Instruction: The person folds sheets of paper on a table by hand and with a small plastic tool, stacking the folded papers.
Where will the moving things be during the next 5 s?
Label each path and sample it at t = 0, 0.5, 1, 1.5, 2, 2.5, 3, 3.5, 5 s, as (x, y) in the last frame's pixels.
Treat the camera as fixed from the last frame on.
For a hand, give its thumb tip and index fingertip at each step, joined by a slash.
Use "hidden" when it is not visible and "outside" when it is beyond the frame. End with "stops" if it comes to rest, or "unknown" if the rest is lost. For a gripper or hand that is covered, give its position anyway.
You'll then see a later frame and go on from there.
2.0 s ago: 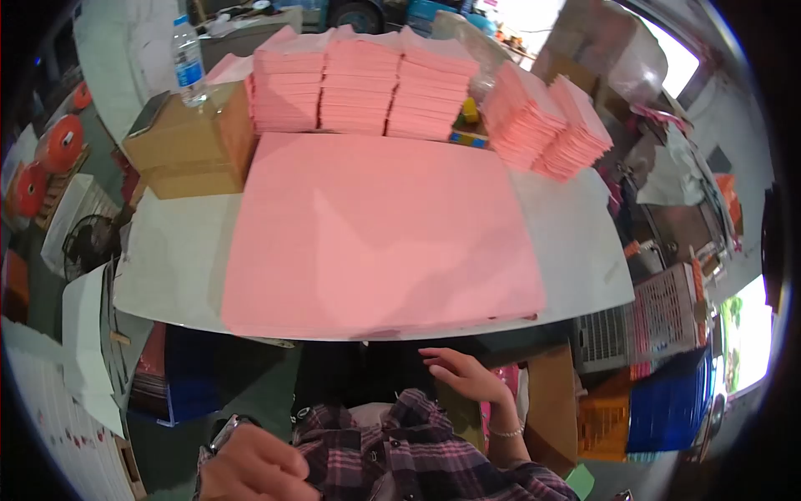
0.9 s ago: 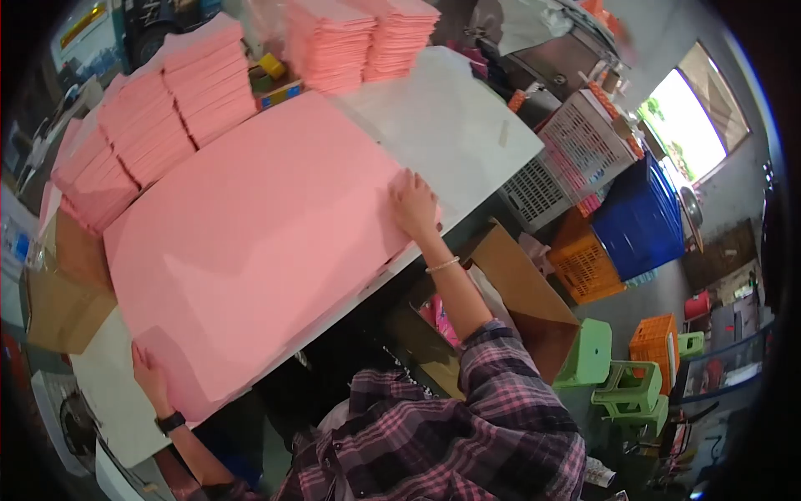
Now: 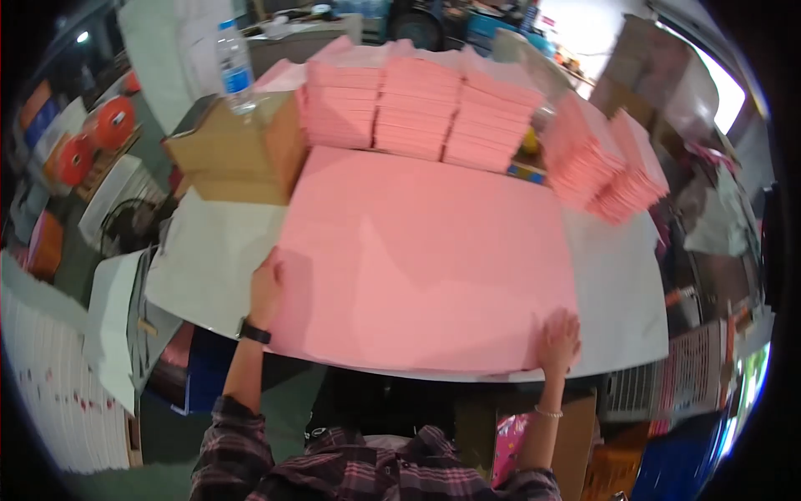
pink paper sheet: (425, 257) (418, 259) (423, 259) (449, 275) (439, 280) (405, 275) (413, 268) (411, 266) (446, 272)
small translucent plastic folding tool: hidden hidden hidden (579, 344) (597, 358) (559, 346) (578, 334) (568, 332) (600, 359)
left hand: (281, 266)/(276, 247) (279, 265)/(272, 240) (283, 274)/(279, 247) (292, 271)/(290, 242) (243, 332)/(237, 310) (239, 329)/(253, 306) (240, 331)/(256, 309) (243, 326)/(256, 309) (295, 285)/(279, 258)
right hand: (544, 326)/(565, 312) (560, 315)/(579, 303) (562, 315)/(579, 304) (580, 348)/(587, 346) (591, 355)/(596, 360) (555, 348)/(569, 333) (569, 336)/(584, 332) (561, 334)/(578, 329) (596, 356)/(601, 354)

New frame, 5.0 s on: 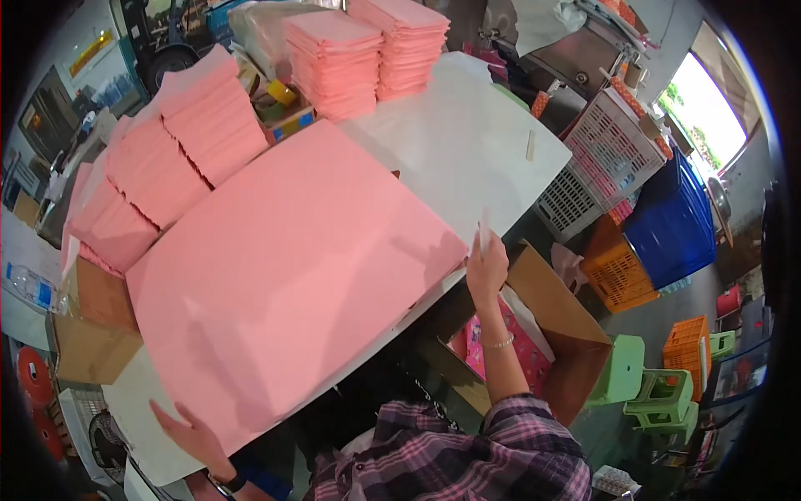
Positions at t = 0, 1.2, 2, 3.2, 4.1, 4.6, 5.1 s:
small translucent plastic folding tool: (484, 233) (489, 280) (502, 240) (425, 272) (434, 262) (475, 246) (378, 273)
brown cardboard strip: hidden (439, 289) (485, 213) stops
right hand: (476, 234)/(482, 226) (466, 288)/(462, 292) (494, 242)/(488, 243) (420, 273)/(431, 245) (428, 260)/(443, 243) (455, 248)/(444, 260) (392, 276)/(394, 263)

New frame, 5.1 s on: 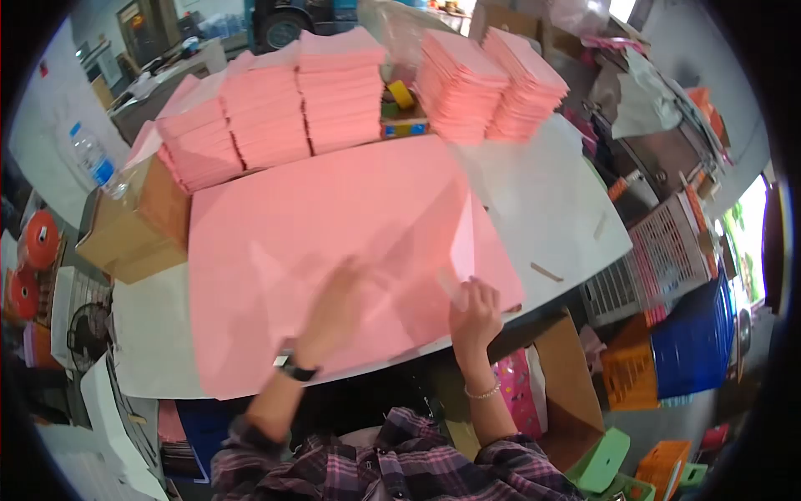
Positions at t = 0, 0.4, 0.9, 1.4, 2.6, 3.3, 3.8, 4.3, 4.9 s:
pink paper sheet: (350, 263) (313, 254) (274, 273) (267, 274) (271, 273) (276, 269) (279, 268) (275, 272) (269, 280)
small translucent plastic folding tool: (453, 288) (313, 334) (234, 378) (215, 385) (223, 398) (319, 151) (381, 341) (365, 352) (368, 368)
left hand: (362, 300)/(369, 274) (203, 319)/(191, 290) (196, 312)/(185, 294) (195, 314)/(191, 297) (215, 275)/(214, 271) (227, 280)/(215, 269) (225, 283)/(210, 283) (226, 284)/(212, 282) (226, 291)/(221, 277)
right hand: (463, 295)/(470, 285) (331, 334)/(328, 324) (250, 373)/(245, 361) (230, 378)/(224, 368) (229, 387)/(232, 372) (325, 152)/(327, 152) (381, 337)/(369, 333) (368, 361)/(352, 332) (368, 353)/(360, 348)

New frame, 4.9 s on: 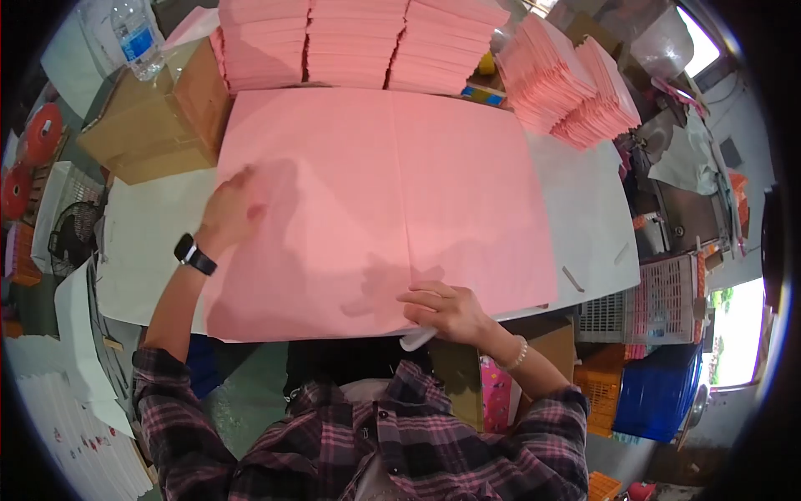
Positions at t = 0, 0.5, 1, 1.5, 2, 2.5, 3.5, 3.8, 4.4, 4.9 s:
pink paper sheet: (313, 210) (358, 213) (358, 198) (354, 192) (354, 191) (357, 191) (387, 198) (389, 195) (355, 198) (359, 241)
small translucent plastic folding tool: (418, 337) (535, 159) (478, 221) (474, 216) (481, 212) (478, 214) (458, 275) (392, 260) (432, 273) (403, 296)
left hand: (262, 214)/(258, 196) (255, 253)/(280, 243) (273, 224)/(274, 218) (272, 224)/(274, 224) (269, 224)/(273, 230) (260, 197)/(255, 191) (374, 242)/(367, 215) (402, 208)/(354, 218) (385, 262)/(366, 210) (371, 291)/(375, 249)
right hand: (421, 320)/(416, 314) (502, 183)/(502, 176) (453, 232)/(449, 237) (447, 235)/(452, 243) (447, 234)/(450, 242) (447, 233)/(452, 242) (464, 264)/(465, 266) (399, 271)/(401, 264) (432, 285)/(430, 267) (427, 300)/(423, 286)

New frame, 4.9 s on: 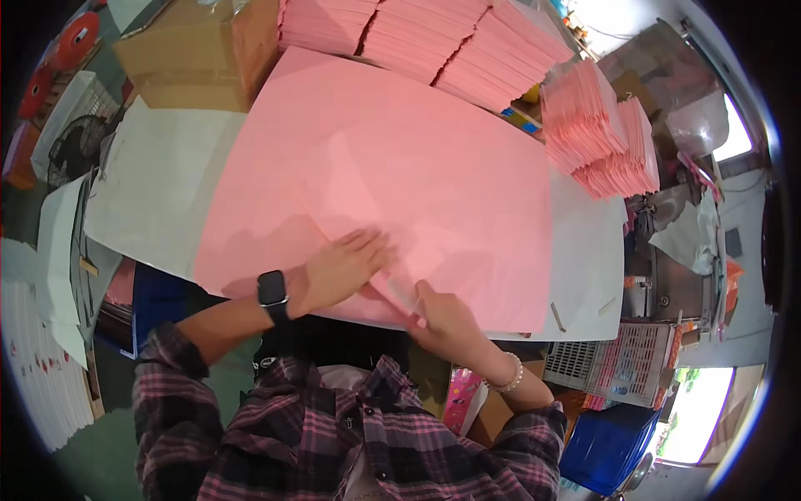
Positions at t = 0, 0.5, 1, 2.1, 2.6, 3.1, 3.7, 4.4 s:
pink paper sheet: (376, 225) (402, 199) (390, 191) (387, 191) (389, 191) (400, 194) (397, 195) (373, 199)
small translucent plastic folding tool: (405, 291) (503, 244) (489, 205) (420, 194) (393, 208) (343, 254) (440, 249) (474, 247)
left hand: (374, 278)/(389, 237) (341, 245)/(349, 242) (340, 203)/(340, 219) (332, 208)/(340, 180) (331, 222)/(341, 183) (326, 233)/(343, 185) (356, 261)/(361, 231) (350, 258)/(363, 264)
right hand: (427, 300)/(427, 286) (490, 233)/(478, 229) (458, 216)/(461, 215) (428, 209)/(429, 201) (400, 223)/(398, 210) (355, 263)/(356, 257) (458, 251)/(457, 238) (410, 271)/(405, 247)

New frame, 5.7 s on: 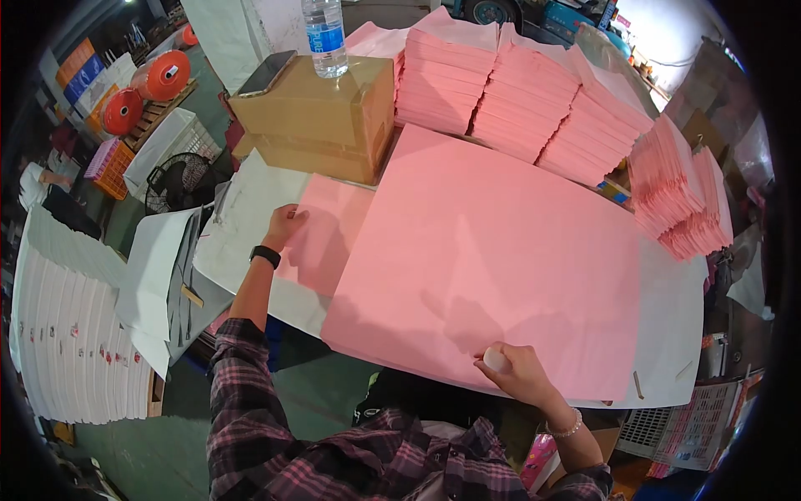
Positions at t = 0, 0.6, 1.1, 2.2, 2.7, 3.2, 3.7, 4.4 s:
pink paper sheet: (494, 263) (494, 263) (494, 263) (500, 264) (502, 266) (502, 272) (492, 259) (452, 251)
small translucent plastic folding tool: (494, 359) (554, 361) (625, 411) (608, 404) (597, 406) (603, 417) (468, 359) (425, 352)
left hand: (306, 212)/(297, 220) (297, 203)/(282, 191) (570, 401)/(591, 380) (590, 401)/(605, 373) (588, 407)/(613, 383) (550, 359)/(578, 330) (360, 285)/(370, 250) (357, 243)/(358, 227)
right hand: (479, 364)/(482, 356) (540, 363)/(543, 358) (624, 404)/(634, 405) (608, 394)/(626, 390) (626, 398)/(619, 393) (603, 375)/(611, 374) (478, 356)/(484, 341) (376, 334)/(378, 324)

